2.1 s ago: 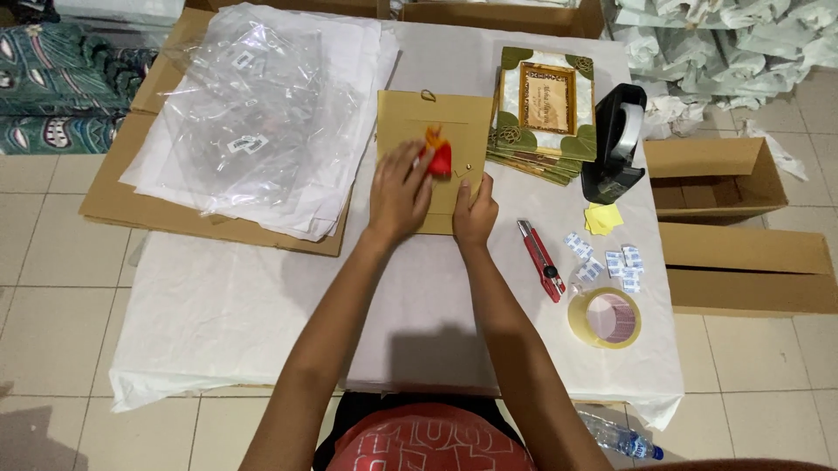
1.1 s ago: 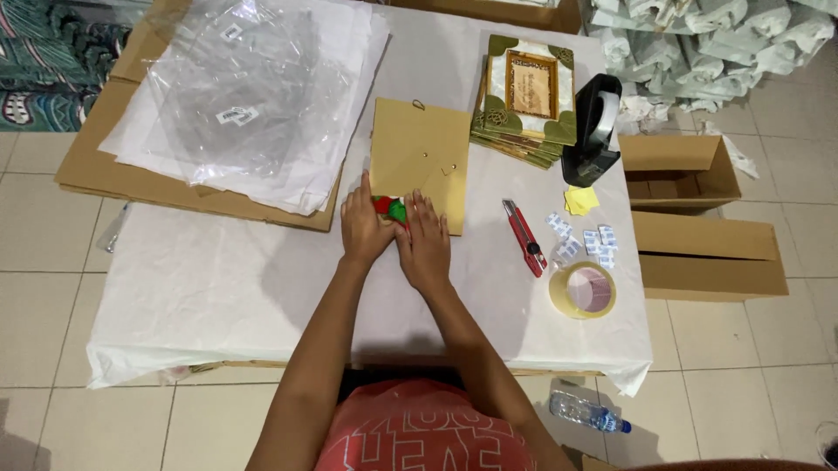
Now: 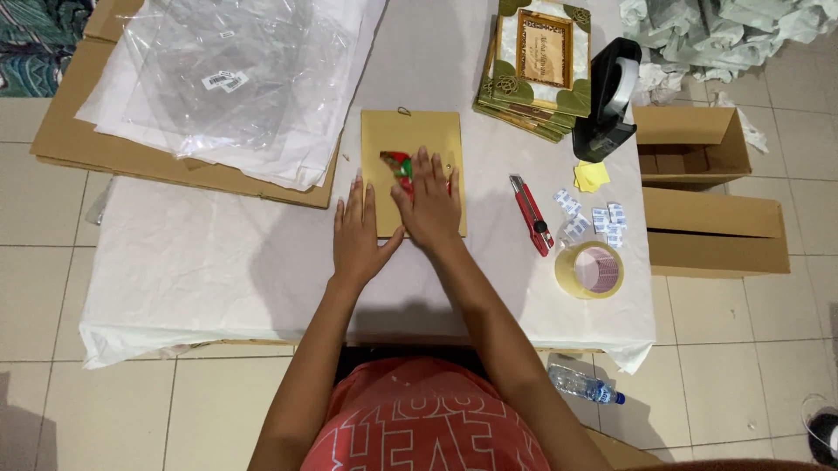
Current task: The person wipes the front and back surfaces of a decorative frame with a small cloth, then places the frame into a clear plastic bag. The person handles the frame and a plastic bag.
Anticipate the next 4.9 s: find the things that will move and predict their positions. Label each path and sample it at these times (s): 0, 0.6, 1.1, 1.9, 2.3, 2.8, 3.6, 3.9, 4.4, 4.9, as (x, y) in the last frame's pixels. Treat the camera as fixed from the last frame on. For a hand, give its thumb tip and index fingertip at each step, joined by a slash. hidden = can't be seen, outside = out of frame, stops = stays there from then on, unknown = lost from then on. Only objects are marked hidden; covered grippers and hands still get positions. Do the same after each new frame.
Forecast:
green and white decorative photo frame: (412, 174) (406, 173) (411, 174) (412, 175) (421, 185) (438, 205) stops
small red and green cloth: (409, 171) (429, 124) (431, 189) (430, 151) (441, 142) (451, 187) (439, 171) (440, 166) (404, 208) (411, 157)
left hand: (405, 227)/(372, 184) (408, 228)/(373, 185) (418, 242)/(371, 184) (414, 241)/(387, 190) (416, 250)/(389, 192) (408, 262)/(378, 205) stops
right hand: (392, 187)/(414, 158) (418, 135)/(441, 113) (419, 211)/(441, 178) (422, 153)/(443, 124) (442, 145)/(454, 126) (448, 200)/(463, 172) (426, 177)/(449, 149) (431, 170)/(455, 143) (386, 217)/(402, 183) (398, 161)/(417, 132)

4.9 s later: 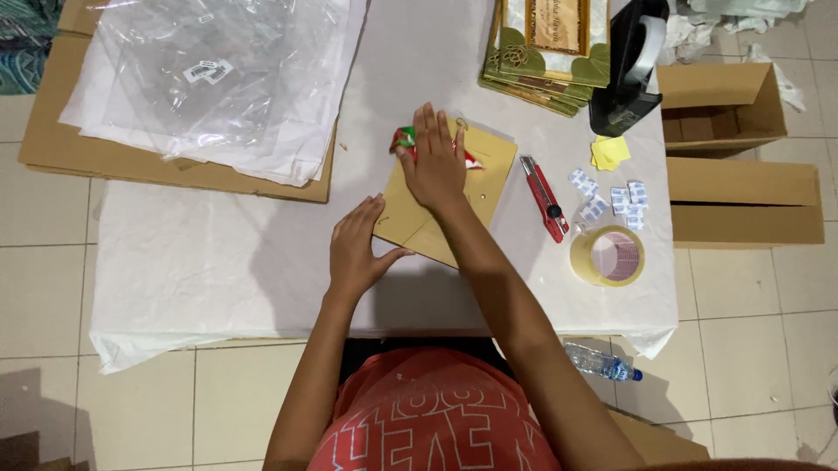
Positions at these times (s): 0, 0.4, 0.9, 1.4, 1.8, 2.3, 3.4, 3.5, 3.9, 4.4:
small red and green cloth: (412, 141) (417, 120) (396, 182) (397, 182) (416, 123) (405, 159) (456, 150) (463, 144) (466, 152) (440, 203)
left hand: (413, 252)/(383, 201) (412, 252)/(382, 200) (409, 252)/(364, 189) (412, 252)/(365, 188) (413, 253)/(370, 194) (412, 252)/(367, 192) (415, 253)/(374, 194) (413, 253)/(378, 196) (414, 253)/(388, 195) (414, 252)/(387, 199)
right hand: (399, 147)/(418, 113) (406, 124)/(427, 96) (382, 192)/(393, 154) (384, 190)/(394, 154) (406, 129)/(423, 98) (392, 168)/(406, 133) (446, 156)/(466, 126) (452, 149)/(475, 121) (449, 160)/(480, 131) (417, 225)/(444, 184)

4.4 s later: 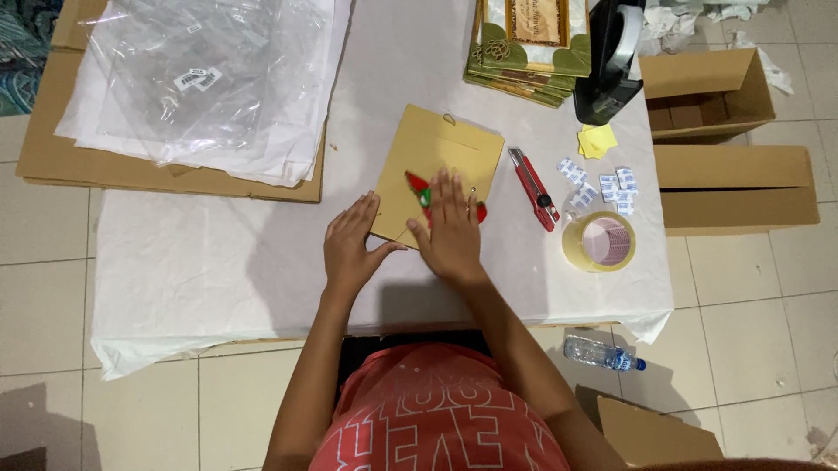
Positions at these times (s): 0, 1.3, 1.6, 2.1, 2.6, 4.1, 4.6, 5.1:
small red and green cloth: (429, 198) (454, 163) (446, 202) (392, 210) (376, 208) (463, 146) (438, 217) (428, 246)
left hand: (406, 247)/(377, 196) (405, 248)/(377, 198) (405, 248)/(376, 197) (391, 241)/(354, 189) (381, 240)/(351, 191) (403, 247)/(391, 208) stops
right hand: (407, 221)/(433, 179) (443, 177)/(470, 143) (432, 223)/(456, 183) (378, 238)/(393, 192) (366, 231)/(372, 189) (451, 147)/(478, 122) (423, 227)/(444, 189) (418, 254)/(433, 213)

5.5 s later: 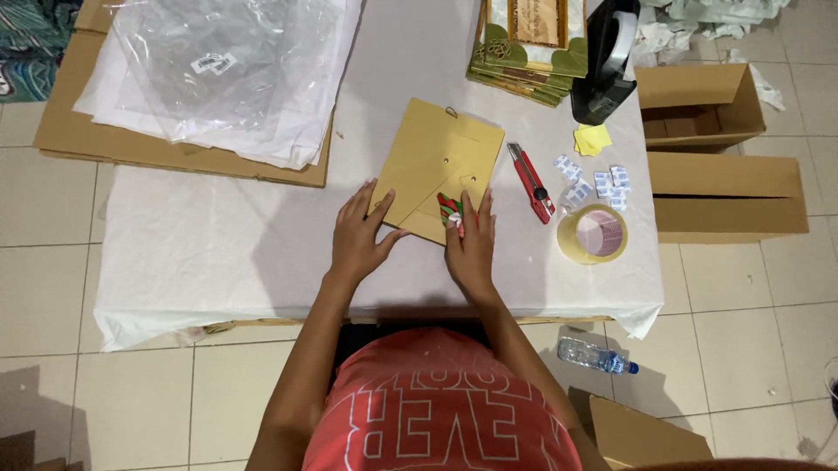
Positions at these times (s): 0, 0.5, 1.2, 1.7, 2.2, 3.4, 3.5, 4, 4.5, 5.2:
green and white decorative photo frame: (437, 174) (441, 182) (417, 196) stops
small red and green cloth: (453, 215) (464, 235) (511, 226) (471, 192) (422, 215) (439, 202) (429, 208) (400, 221) (447, 195) (405, 214)
left hand: (408, 231)/(396, 191) (403, 236)/(400, 197) (385, 217)/(376, 224) (407, 288)/(365, 240) (407, 279)/(366, 236) (410, 276)/(374, 237) (410, 276)/(374, 238) (399, 276)/(374, 239) (413, 277)/(374, 239) (400, 272)/(375, 241)
right hand: (449, 222)/(464, 191) (466, 233)/(472, 195) (511, 227)/(518, 210) (455, 211)/(474, 181) (393, 260)/(413, 220) (415, 236)/(433, 203) (403, 248)/(422, 211) (383, 270)/(391, 228) (431, 227)/(441, 193) (376, 269)/(390, 222)

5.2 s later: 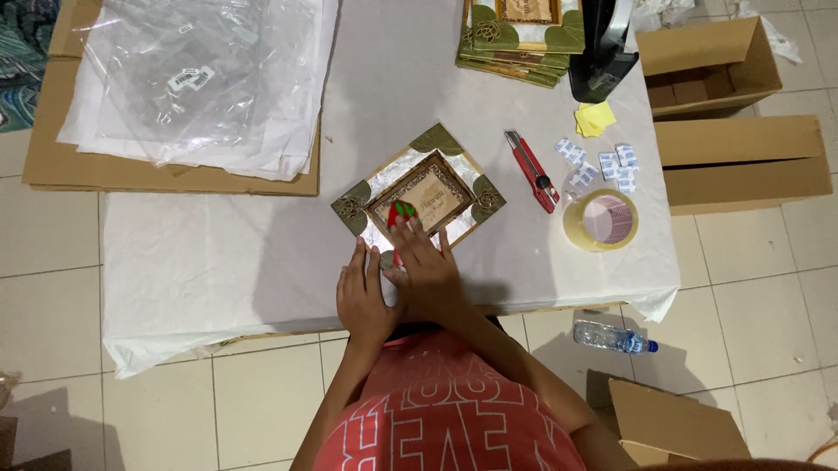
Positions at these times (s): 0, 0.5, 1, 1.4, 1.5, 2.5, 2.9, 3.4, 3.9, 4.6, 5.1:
small red and green cloth: (402, 220) (429, 192) (408, 187) (386, 217) (388, 220) (367, 174) (398, 145) (365, 169) (430, 123) (478, 187) (418, 241)
right hand: (377, 280)/(388, 229) (410, 228)/(419, 193) (377, 230)/(397, 192) (383, 247)/(372, 225) (376, 262)/(367, 231) (369, 184)/(367, 155) (399, 153)/(402, 123) (364, 180)/(359, 151) (428, 125)/(436, 105) (487, 175)/(495, 152) (417, 240)/(420, 206)

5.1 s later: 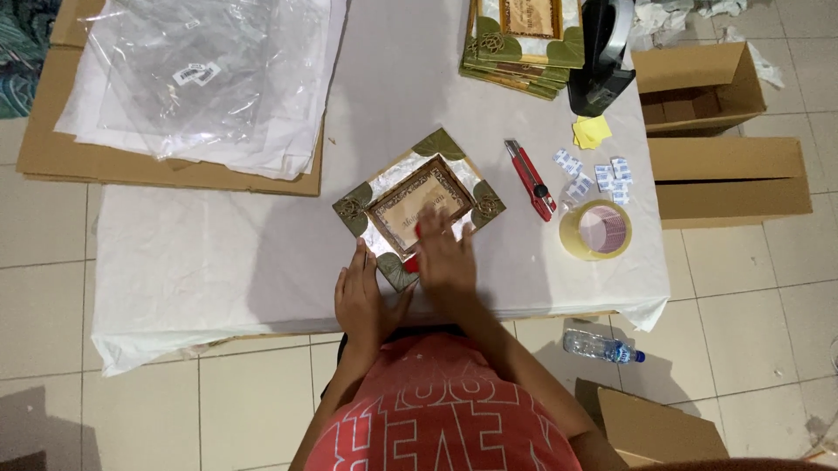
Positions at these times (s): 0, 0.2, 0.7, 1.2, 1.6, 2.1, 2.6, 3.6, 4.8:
small red and green cloth: (418, 246) (408, 252) (463, 202) (568, 191) (658, 182) (620, 140) stops
clear plastic bag: (209, 65) (209, 65) (209, 65) (209, 65) (209, 65) (209, 65) (209, 65) (412, 209) (418, 229)
left hand: (413, 282)/(373, 255) (410, 283)/(374, 256) (412, 285)/(374, 258) (410, 290)/(371, 254) (377, 281)/(352, 243) (306, 240)/(303, 225) (253, 141)/(239, 117) (371, 305)/(382, 290) (388, 252)/(390, 227)
right hand: (416, 245)/(420, 212) (393, 259)/(404, 220) (462, 211)/(467, 184) (604, 231)/(593, 216) (683, 163)/(672, 158) (678, 151)/(675, 143) (599, 259)/(595, 241) (410, 252)/(401, 226) (515, 200)/(532, 176)

